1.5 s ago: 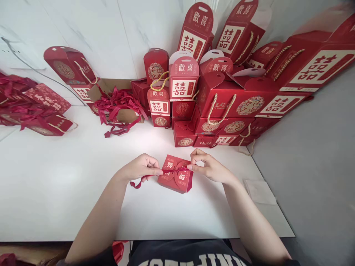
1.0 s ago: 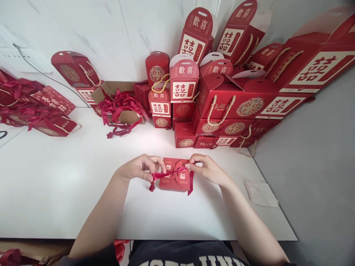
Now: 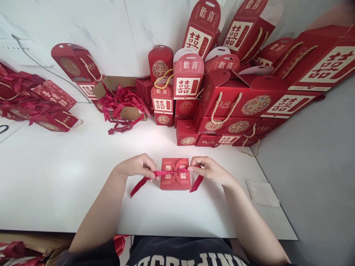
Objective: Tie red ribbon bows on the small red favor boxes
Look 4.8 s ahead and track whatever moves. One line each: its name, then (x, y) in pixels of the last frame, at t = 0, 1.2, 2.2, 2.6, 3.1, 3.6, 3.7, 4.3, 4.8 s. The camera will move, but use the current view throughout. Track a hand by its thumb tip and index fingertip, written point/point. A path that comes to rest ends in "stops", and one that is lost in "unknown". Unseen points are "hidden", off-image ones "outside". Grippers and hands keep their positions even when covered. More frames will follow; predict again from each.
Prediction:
small red favor box with white characters: (175, 174) (172, 174) (173, 171) (173, 171) (176, 167) (176, 168) (175, 168) (172, 166) (173, 165)
red satin ribbon: (174, 172) (168, 164) (169, 166) (169, 164) (175, 165) (177, 165) (176, 165) (174, 164) (173, 163)
left hand: (156, 179)/(156, 182) (175, 170)/(176, 167) (174, 164)/(166, 164) (175, 166)/(168, 163) (170, 164)/(176, 165) (169, 161)/(172, 166) (168, 160)/(168, 164) (168, 161)/(166, 166) (160, 161)/(159, 162)
right hand: (188, 168)/(197, 172) (176, 164)/(166, 162) (178, 165)/(177, 166) (181, 167)/(174, 169) (180, 166)/(180, 164) (177, 164)/(174, 162) (177, 163)/(175, 162) (180, 164)/(178, 164) (189, 162)/(189, 163)

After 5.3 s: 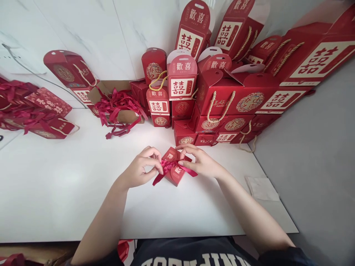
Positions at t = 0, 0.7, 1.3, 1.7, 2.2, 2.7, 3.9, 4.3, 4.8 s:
red satin ribbon: (171, 165) (172, 164) (172, 163) (173, 163) (173, 162) (175, 163) (177, 165) (175, 166) (181, 162)
left hand: (155, 166)/(163, 174) (160, 161)/(166, 161) (160, 163)/(166, 162) (165, 157)/(163, 164) (168, 155)/(165, 166) (167, 154)/(167, 165) (172, 159)/(163, 170) (170, 157)/(173, 163) (168, 154)/(173, 157)
right hand: (181, 162)/(182, 162) (182, 161)/(182, 162) (184, 162)/(182, 163) (181, 157)/(182, 163) (180, 159)/(186, 165) (183, 153)/(190, 163) (193, 171)/(196, 182) (207, 170)/(204, 173) (164, 174)/(158, 173)

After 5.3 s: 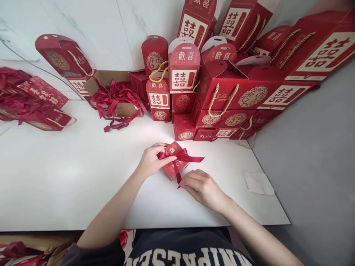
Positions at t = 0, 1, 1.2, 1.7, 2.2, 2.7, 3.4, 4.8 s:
small red favor box with white characters: (175, 161) (174, 161) (174, 161) (173, 162) (175, 162) (176, 162) (65, 148) (27, 136)
red satin ribbon: (177, 158) (172, 159) (172, 160) (172, 160) (175, 160) (174, 158) (51, 140) (10, 129)
left hand: (176, 157)/(164, 161) (174, 166)/(170, 160) (174, 166)/(172, 157) (167, 157)/(166, 152) (173, 155)/(169, 158) (180, 168)/(178, 146) (63, 133)/(58, 136) (171, 151)/(175, 141)
right hand: (184, 186)/(182, 189) (184, 150)/(188, 158) (184, 150)/(188, 159) (196, 146)/(193, 149) (191, 179)/(187, 182) (186, 185)/(186, 186) (187, 184)/(187, 187) (247, 40)/(244, 49)

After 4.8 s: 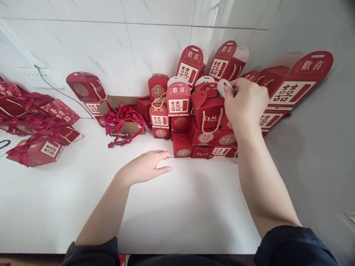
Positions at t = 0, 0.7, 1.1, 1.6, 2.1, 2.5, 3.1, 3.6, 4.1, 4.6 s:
small red favor box with gold emblem and rope handles: (210, 110) (177, 178) (177, 177) (179, 178) (179, 178) (176, 178) (175, 178) (175, 178) (176, 179) (179, 177)
red satin ribbon: hidden hidden hidden hidden hidden hidden hidden (120, 125) (148, 142) (180, 172)
left hand: (171, 167)/(174, 157) (173, 176)/(176, 175) (174, 188)/(169, 187) (177, 192)/(175, 187) (174, 185)/(178, 177) (168, 174)/(167, 171) (140, 141)/(141, 139) (127, 121)/(129, 127) (155, 145)/(152, 148) (175, 180)/(182, 187)
right hand: (228, 84)/(227, 88) (184, 166)/(184, 163) (180, 178)/(176, 175) (182, 181)/(182, 177) (186, 172)/(181, 162) (181, 179)/(176, 173) (185, 171)/(180, 169) (186, 171)/(181, 170) (186, 170)/(180, 170) (181, 166)/(169, 160)

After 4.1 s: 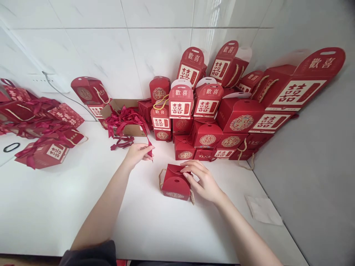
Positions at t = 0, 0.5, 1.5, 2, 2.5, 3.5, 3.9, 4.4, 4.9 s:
small red favor box with gold emblem and rope handles: (177, 183) (178, 183) (178, 183) (178, 183) (178, 183) (177, 179) (178, 170) stops
red satin ribbon: (149, 144) (179, 177) (176, 179) (175, 172) (206, 184) (207, 187) (195, 183) (198, 183) (198, 182)
left hand: (156, 147)/(153, 150) (174, 186)/(182, 193) (176, 184)/(172, 193) (148, 180)/(136, 181) (137, 158)/(121, 162) (168, 184)/(178, 159) (174, 165)/(178, 165) (179, 167)/(181, 164) (179, 168)/(183, 164)
right hand: (187, 174)/(181, 174) (181, 171)/(169, 164) (180, 160)/(168, 153) (199, 173)/(194, 166) unknown

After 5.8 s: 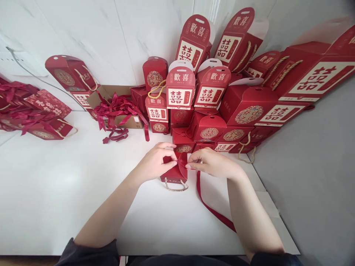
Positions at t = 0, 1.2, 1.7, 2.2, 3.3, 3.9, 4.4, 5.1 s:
small red favor box with gold emblem and rope handles: (174, 168) (174, 168) (174, 167) (175, 167) (173, 168) (174, 173) (182, 179) (180, 172)
red satin ribbon: (199, 185) (193, 185) (195, 185) (174, 159) (176, 163) (176, 162) (181, 166) (182, 151)
left hand: (175, 161)/(176, 164) (160, 160)/(164, 150) (164, 156)/(164, 160) (115, 151)/(113, 153) (162, 162)/(155, 167) (148, 156)/(147, 163) (164, 131)/(159, 125) (188, 142)/(184, 146)
right hand: (188, 166)/(194, 172) (171, 157)/(171, 163) (166, 160)/(164, 165) (194, 150)/(192, 154) (192, 164)/(189, 173) (212, 154)/(211, 155) (206, 128)/(202, 132) (196, 133)/(190, 137)

